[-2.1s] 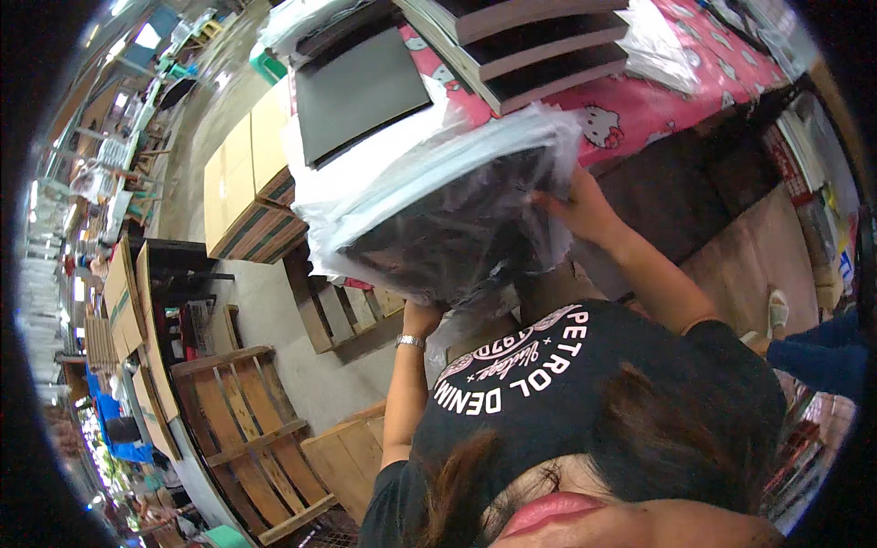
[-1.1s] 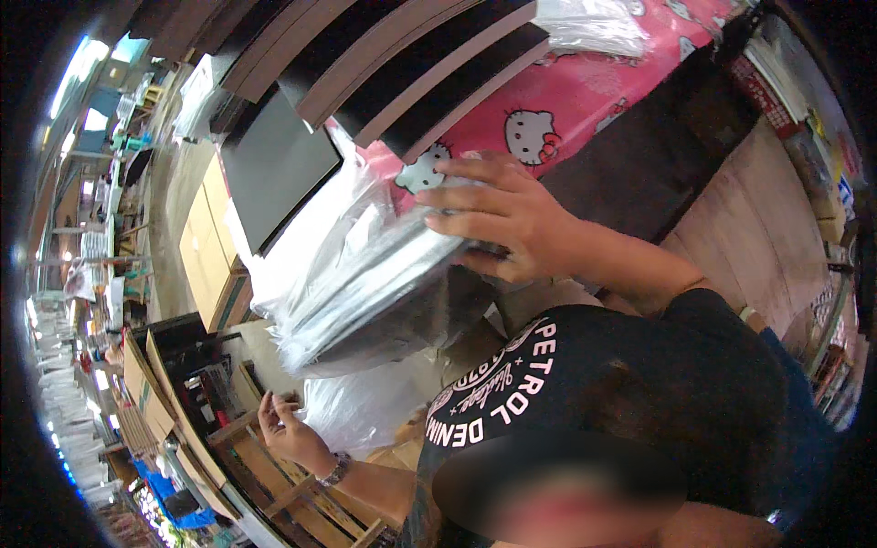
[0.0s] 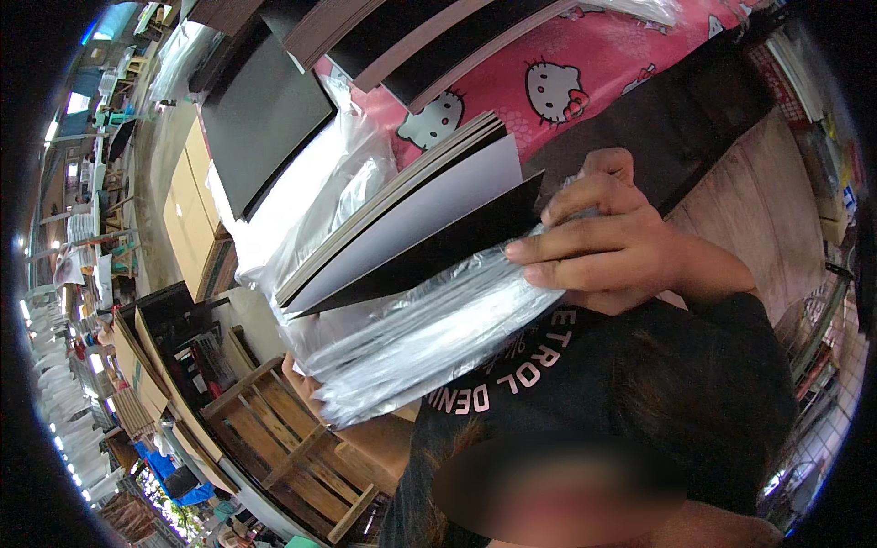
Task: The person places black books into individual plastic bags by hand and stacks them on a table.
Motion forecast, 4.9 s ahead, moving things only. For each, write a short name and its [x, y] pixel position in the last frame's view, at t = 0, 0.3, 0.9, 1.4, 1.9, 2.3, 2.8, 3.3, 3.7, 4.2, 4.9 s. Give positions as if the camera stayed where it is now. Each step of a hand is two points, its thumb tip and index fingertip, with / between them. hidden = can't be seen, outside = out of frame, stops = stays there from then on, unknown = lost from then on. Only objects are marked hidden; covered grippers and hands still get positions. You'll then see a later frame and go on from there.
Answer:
stack of bagged black books: [438, 329] [493, 368] [487, 432] [510, 381] [540, 349] [569, 325] [573, 306] [569, 305] [557, 328] [545, 349] [533, 361]
stack of black books: [395, 212] [395, 214] [461, 175] [514, 132] [566, 173] [621, 172] [618, 151] [616, 145] [597, 137] [591, 134] [578, 126]
left hand: [289, 354]/[297, 320] [291, 335]/[304, 312] [355, 258]/[329, 242] [425, 188]/[395, 170] [478, 192]/[449, 168] [550, 167]/[526, 147] [550, 152]/[531, 127] [552, 144]/[532, 122] [542, 141]/[521, 116] [546, 138]/[521, 116] [529, 136]/[506, 111]
right hand: [565, 293]/[546, 275] [608, 277]/[534, 268] [658, 279]/[621, 261] [741, 355]/[710, 377] [745, 324]/[725, 332] [772, 354]/[740, 350] [788, 343]/[768, 324] [782, 348]/[759, 321] [755, 284]/[773, 249] [788, 355]/[765, 347] [770, 349]/[750, 339]

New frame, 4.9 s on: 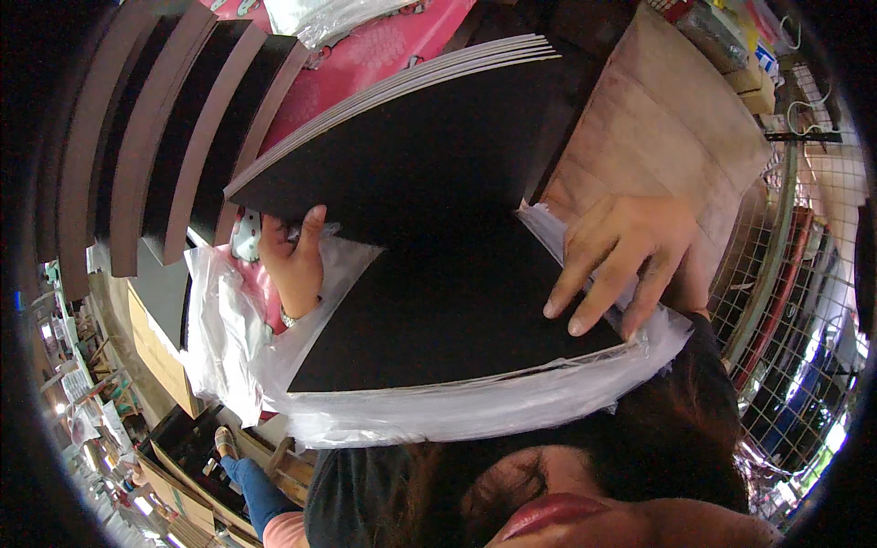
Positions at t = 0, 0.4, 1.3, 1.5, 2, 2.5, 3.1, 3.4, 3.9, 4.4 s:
stack of bagged black books: [473, 370] [476, 357] [464, 334] stops
stack of black books: [404, 144] [403, 143] [403, 151] [390, 173] [299, 325] [243, 332] stops
bunch of clear plastic bags: hidden hidden hidden hidden hidden hidden hidden [342, 414] [280, 490] [282, 433]
black book: hidden hidden hidden hidden [305, 381] [284, 397] [373, 371] [383, 391] [399, 404] [399, 404]
left hand: [316, 210]/[295, 194] [316, 214]/[298, 203] [327, 210]/[304, 197] [339, 246]/[311, 237] [280, 378]/[277, 372] [287, 400]/[285, 394] [370, 398]/[352, 380] [347, 420]/[316, 400] [275, 447]/[242, 433] [241, 414]/[222, 397]
right hand: [666, 327]/[618, 332] [637, 313]/[596, 308] [514, 158]/[559, 73] [518, 147]/[546, 75] [323, 238]/[287, 219] [293, 314]/[277, 303] [449, 329]/[402, 299] [401, 350]/[360, 319] [298, 412]/[252, 394] [225, 370]/[231, 362]

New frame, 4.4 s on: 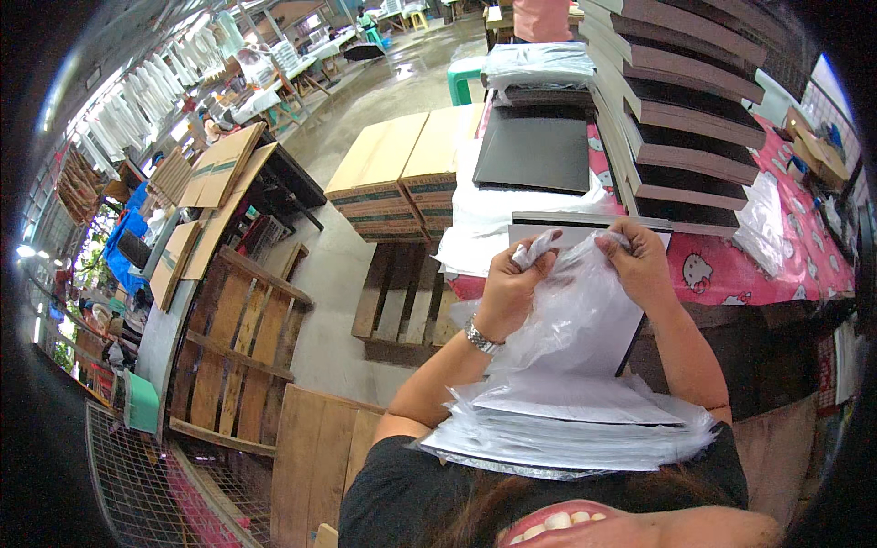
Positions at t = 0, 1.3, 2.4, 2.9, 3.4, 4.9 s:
bunch of clear plastic bags: [528, 301] [536, 287] [486, 331] [493, 294] hidden [549, 299]
black book: [582, 288] [582, 288] [582, 288] [583, 313] [536, 392] [580, 407]
clear plastic bag: [575, 295] [567, 322] [581, 313] [599, 292] [538, 392] [582, 399]
left hand: [552, 258]/[557, 237] [529, 269]/[532, 260] [470, 294]/[475, 284] [494, 278]/[490, 251] [501, 356]/[501, 356] [552, 274]/[551, 262]
right hand: [598, 243]/[604, 248] [596, 331]/[593, 331] [654, 301]/[648, 281] [674, 285]/[672, 268] [634, 367]/[629, 362] [609, 244]/[616, 244]

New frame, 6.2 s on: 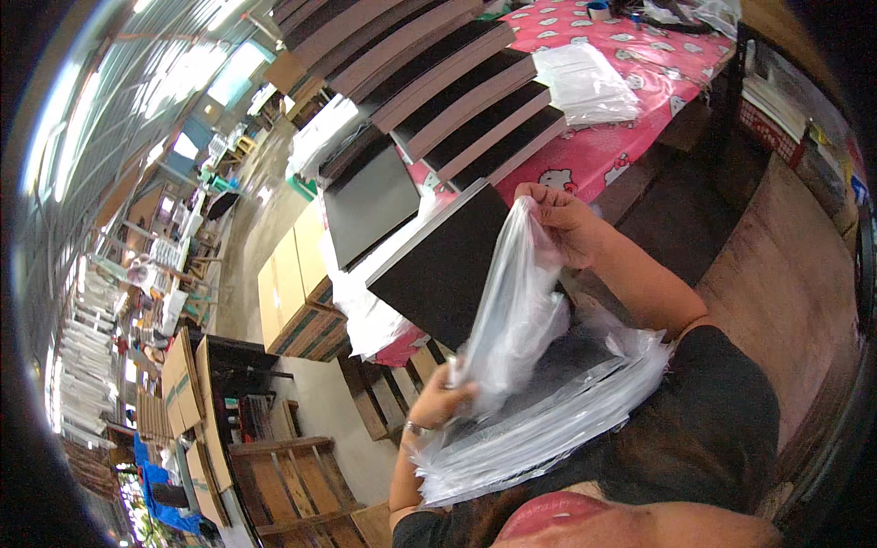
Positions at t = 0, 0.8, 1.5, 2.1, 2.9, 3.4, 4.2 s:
bunch of clear plastic bags: [473, 377] [447, 376] [413, 378] [470, 384] [402, 359] [408, 380] [447, 349]
black book: [449, 267] [449, 267] [482, 310] [492, 321] [477, 329] [507, 388] [508, 399]
clear plastic bag: [514, 308] [504, 315] [470, 310] [492, 315] [480, 320] [513, 383] [514, 385]
left hand: [454, 376]/[457, 363] [432, 388]/[440, 367] [387, 356]/[380, 340] [462, 383]/[459, 377] [406, 348]/[408, 339] [383, 367]/[380, 356] [452, 327]/[438, 290]
right hand: [521, 236]/[511, 237] [534, 253]/[520, 256] [541, 244]/[527, 237] [575, 291]/[568, 284] [553, 264]/[543, 249] [597, 344]/[557, 361] [468, 314]/[435, 276]

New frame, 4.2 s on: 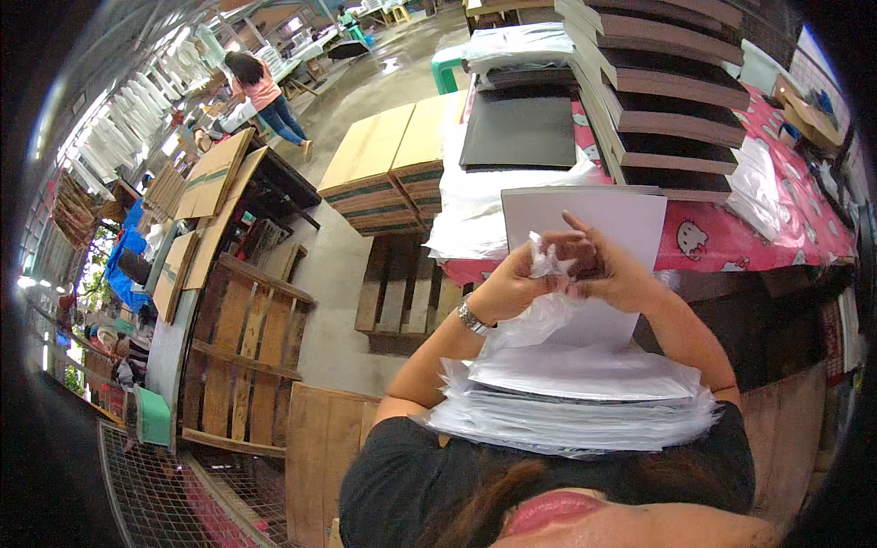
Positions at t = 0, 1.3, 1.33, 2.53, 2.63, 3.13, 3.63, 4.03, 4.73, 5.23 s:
bunch of clear plastic bags: [541, 301] [555, 287] [555, 286] [460, 329] [478, 348] [485, 345] [509, 293] [478, 323] [475, 331] [540, 283]
black book: [582, 260] [582, 260] [582, 260] [582, 260] [582, 260] [582, 260] [579, 283] [582, 306] [582, 371] [580, 376]
clear plastic bag: hidden [593, 266] [591, 268] [540, 322] [577, 303] [590, 302] [579, 268] [583, 301] [582, 371] [584, 376]
left hand: [560, 285]/[571, 246] [581, 261]/[569, 249] [581, 261]/[568, 252] [461, 297]/[487, 283] [502, 336]/[511, 329] [494, 312]/[504, 305] [516, 257]/[500, 211] [501, 275]/[502, 280] [517, 305]/[527, 291] [548, 239]/[550, 211]
right hand: [580, 285]/[568, 231] [607, 208]/[610, 218] [606, 212]/[608, 223] [640, 309]/[634, 301] [664, 280]/[655, 269] [674, 256]/[665, 236] [673, 260]/[667, 216] [677, 285]/[672, 266] [602, 359]/[595, 336] [577, 229]/[576, 222]

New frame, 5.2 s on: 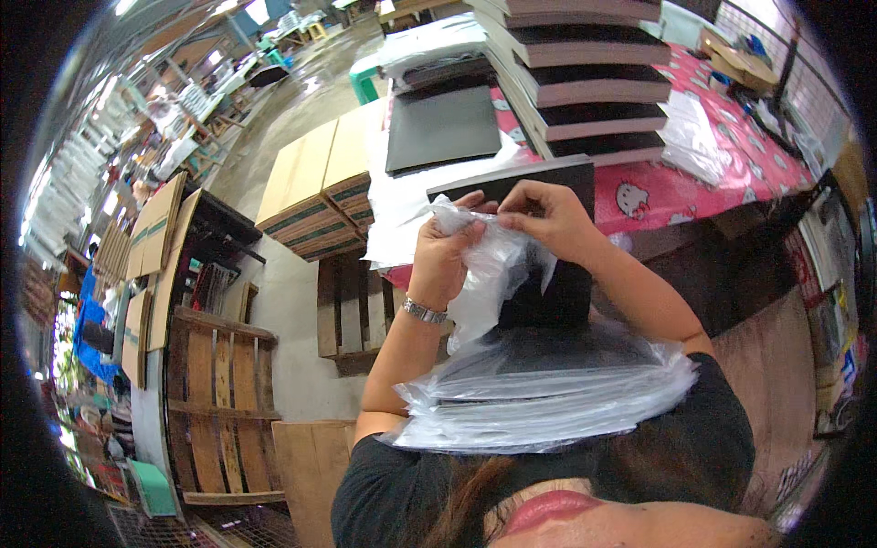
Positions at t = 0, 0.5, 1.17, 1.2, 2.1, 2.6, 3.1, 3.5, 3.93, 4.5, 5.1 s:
bunch of clear plastic bags: [482, 274] [490, 260] [499, 256] [499, 258] [496, 282] [463, 343] [443, 331] [435, 341] [447, 326] [453, 363] [430, 375]
black book: [548, 260] [548, 260] [548, 260] [548, 260] [548, 260] [548, 260] [548, 260] [548, 260] [501, 279] [505, 302] [532, 329]
clear plastic bag: hidden hidden hidden hidden [515, 257] [528, 297] [509, 300] [491, 289] [511, 226] [540, 262] [546, 310]
left hand: [481, 228]/[479, 200] [488, 224]/[486, 209] [505, 223]/[497, 214] [506, 225]/[500, 216] [506, 246]/[499, 238] [467, 307]/[477, 300] [438, 316]/[452, 303] [424, 313]/[441, 303] [419, 238]/[432, 224] [450, 274]/[444, 250] [466, 317]/[469, 320]
right hand: [510, 213]/[508, 206] [517, 193]/[520, 197] [517, 201]/[524, 204] [520, 200]/[526, 204] [521, 221]/[527, 231] [592, 256]/[586, 267] [588, 282]/[581, 279] [600, 286]/[589, 276] [611, 198]/[601, 165] [627, 239]/[622, 223] [628, 294]/[617, 279]

